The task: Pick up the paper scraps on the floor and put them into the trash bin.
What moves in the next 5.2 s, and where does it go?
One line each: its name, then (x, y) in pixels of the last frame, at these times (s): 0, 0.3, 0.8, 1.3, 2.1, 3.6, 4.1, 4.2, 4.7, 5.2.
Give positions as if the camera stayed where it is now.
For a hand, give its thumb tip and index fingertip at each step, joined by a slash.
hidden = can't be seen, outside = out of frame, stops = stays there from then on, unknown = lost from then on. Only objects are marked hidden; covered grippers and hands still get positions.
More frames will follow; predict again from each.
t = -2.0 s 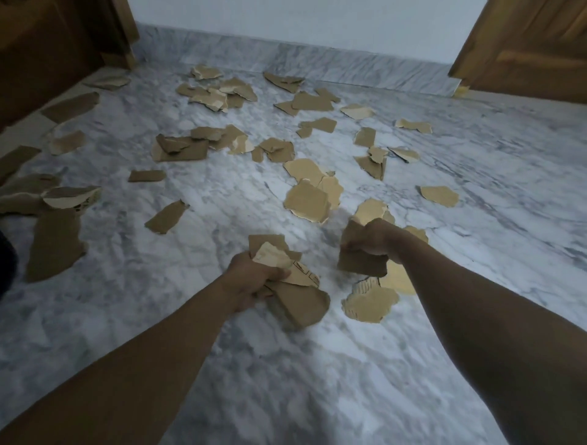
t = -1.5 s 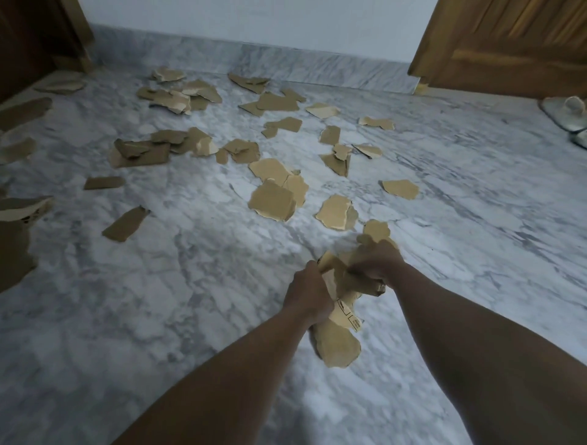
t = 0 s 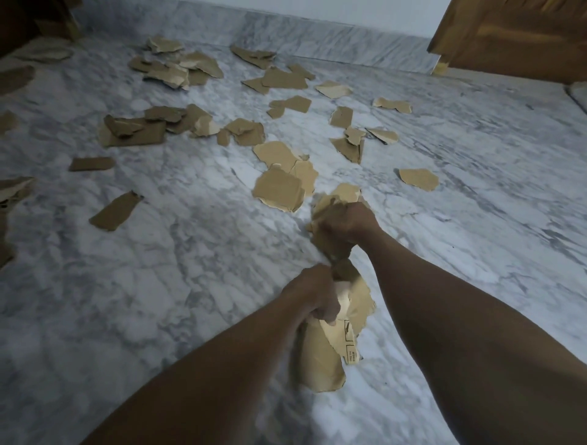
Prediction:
bunch of cardboard scraps with printed piece: (338, 326) (252, 281) (154, 225) (161, 248) (156, 247) (159, 244) (156, 244) (140, 245) hidden hidden
bunch of brown cardboard scraps: (332, 231) (323, 236) (305, 243) (287, 232) (267, 196) (254, 176) (224, 217) (215, 232) outside outside
left hand: (334, 317)/(324, 282) (253, 281)/(254, 261) (160, 225)/(127, 201) (165, 249)/(151, 218) (173, 248)/(136, 227) (161, 240)/(149, 227) (155, 239)/(131, 228) (138, 240)/(116, 231) unknown
right hand: (326, 209)/(335, 221) (305, 225)/(324, 227) (291, 254)/(299, 231) (275, 236)/(283, 210) (262, 183)/(283, 181) (240, 170)/(270, 163) (218, 207)/(241, 180) (209, 220)/(228, 188) unknown

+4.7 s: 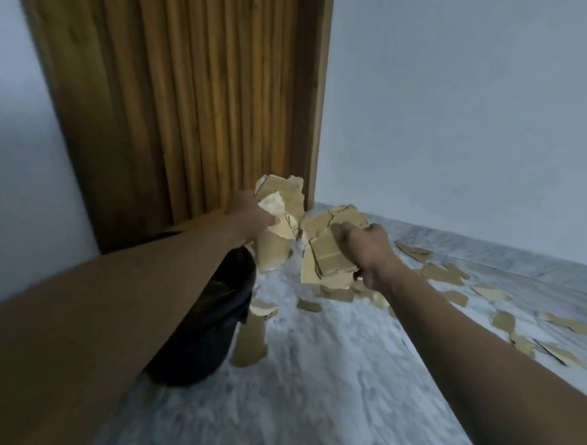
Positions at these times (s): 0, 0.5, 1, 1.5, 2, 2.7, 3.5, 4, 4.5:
black trash bin with liner: (206, 317) (206, 317) (206, 317) (217, 296) (341, 179) (317, 215) (307, 217) stops
bunch of cardboard scraps with printed piece: (278, 216) (159, 238) hidden hidden hidden hidden hidden hidden hidden
bunch of brown cardboard scraps: (328, 248) (202, 262) hidden hidden hidden hidden hidden hidden hidden
bunch of torn cardboard scraps: (240, 299) (240, 299) (240, 299) (240, 299) (240, 299) (240, 299) (240, 299) (245, 303) (253, 302)
bunch of cardboard scraps with corrugated piece: (263, 309) (263, 309) (263, 309) (263, 309) (263, 309) (263, 309) (263, 309) (266, 309) (272, 293)
left hand: (280, 221)/(270, 205) (162, 233)/(154, 234) (148, 270)/(121, 262) (172, 280)/(177, 271) (312, 193)/(313, 190) (289, 208)/(288, 218) (284, 252)/(280, 251) (245, 305)/(255, 289) (247, 308)/(253, 289)
right hand: (336, 225)/(347, 227) (211, 247)/(212, 244) (229, 275)/(256, 266) (260, 286)/(255, 293) (357, 211)/(361, 202) (328, 223)/(326, 218) (294, 251)/(297, 258) (262, 306)/(267, 299) (265, 291)/(274, 289)

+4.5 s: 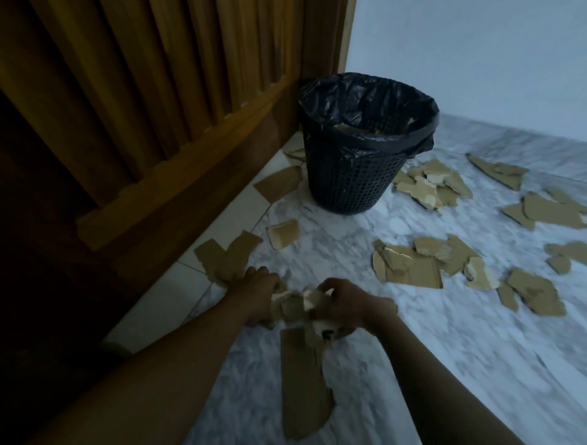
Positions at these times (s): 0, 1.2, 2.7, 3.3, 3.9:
bunch of torn cardboard scraps: (280, 303) (278, 298) (260, 255) (312, 293) (268, 248)
bunch of cardboard scraps with corrugated piece: (321, 314) (359, 298) (348, 310) (367, 298) (338, 283)
left hand: (277, 328)/(277, 285) (276, 294)/(275, 285) (254, 257)/(234, 250) (305, 300)/(300, 266) (269, 247)/(265, 241)
right hand: (308, 312)/(318, 293) (355, 283)/(361, 291) (344, 296)/(353, 292) (359, 284)/(361, 283) (334, 273)/(333, 276)

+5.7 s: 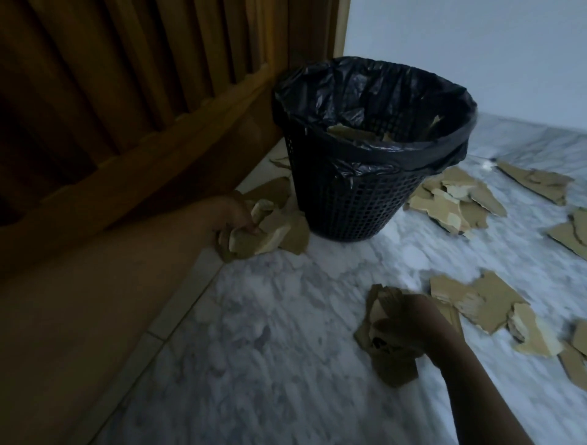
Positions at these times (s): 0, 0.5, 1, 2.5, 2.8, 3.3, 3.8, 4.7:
bunch of torn cardboard scraps: hidden (278, 260) (290, 350) (455, 435) (458, 429) (458, 433) (465, 424) (505, 299)
bunch of cardboard scraps with corrugated piece: hidden hidden (387, 425) outside (518, 337) (501, 326) (543, 349) outside

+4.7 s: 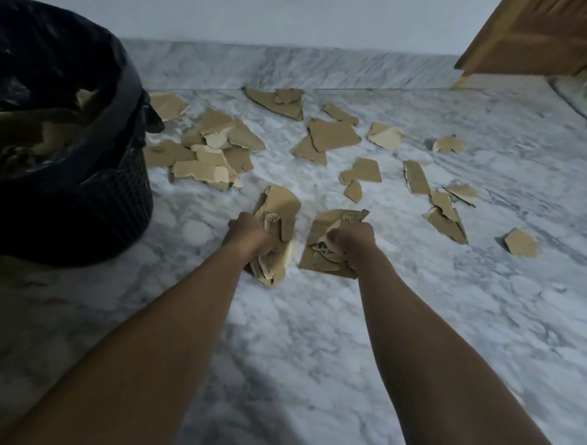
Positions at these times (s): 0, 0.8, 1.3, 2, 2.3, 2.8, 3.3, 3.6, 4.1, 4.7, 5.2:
black trash bin with liner: (66, 151) (66, 151) (66, 151) (66, 151) (66, 151) (66, 151) (66, 151) (66, 151) (66, 151) (26, 155) (121, 63)
bunch of torn cardboard scraps: (273, 234) (266, 242) (266, 243) (256, 270) (238, 260) (225, 171) (225, 208) (221, 210) outside hidden hidden
bunch of cardboard scraps with corrugated piece: (332, 243) (350, 245) (347, 254) (311, 301) (336, 260) (308, 252) (292, 288) (292, 290) outside hidden hidden
left hand: (285, 247)/(254, 228) (272, 253)/(248, 239) (277, 254)/(246, 234) (274, 283)/(235, 260) (245, 275)/(210, 253) (238, 187)/(182, 148) (235, 218)/(189, 191) (230, 224)/(180, 190) outside outside outside
right hand: (329, 231)/(342, 236) (350, 232)/(362, 239) (335, 246)/(343, 244) (294, 294)/(317, 283) (327, 243)/(328, 244) (296, 243)/(290, 244) (295, 266)/(302, 271) (290, 272)/(307, 272) outside (36, 21)/(104, 36) outside

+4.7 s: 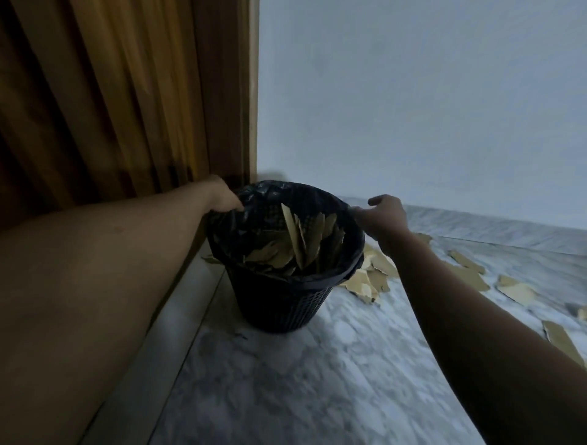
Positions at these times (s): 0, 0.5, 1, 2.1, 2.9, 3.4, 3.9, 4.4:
black trash bin with liner: (284, 257) (352, 221) (440, 206) (429, 219) stops
bunch of tan cardboard scraps: (347, 277) (347, 277) (347, 277) (347, 277) (325, 307) (324, 298) (316, 334) (293, 346)
small bunch of brown cardboard scraps: (381, 261) (381, 261) (381, 261) (381, 261) (345, 291) (368, 312) (363, 319) (353, 318)
left hand: (247, 209)/(220, 194) (293, 184)/(287, 191) (389, 217)/(395, 210) (379, 288)/(365, 253) (334, 309)/(331, 294) (335, 278)/(324, 274) (326, 332)/(307, 301) (301, 332)/(286, 313)
right hand: (346, 210)/(362, 214) (424, 181)/(416, 185) (516, 210)/(500, 202) (478, 257)/(477, 263) (349, 294)/(351, 288) (374, 292)/(378, 286) (353, 304)/(353, 293) (331, 332)/(329, 301)

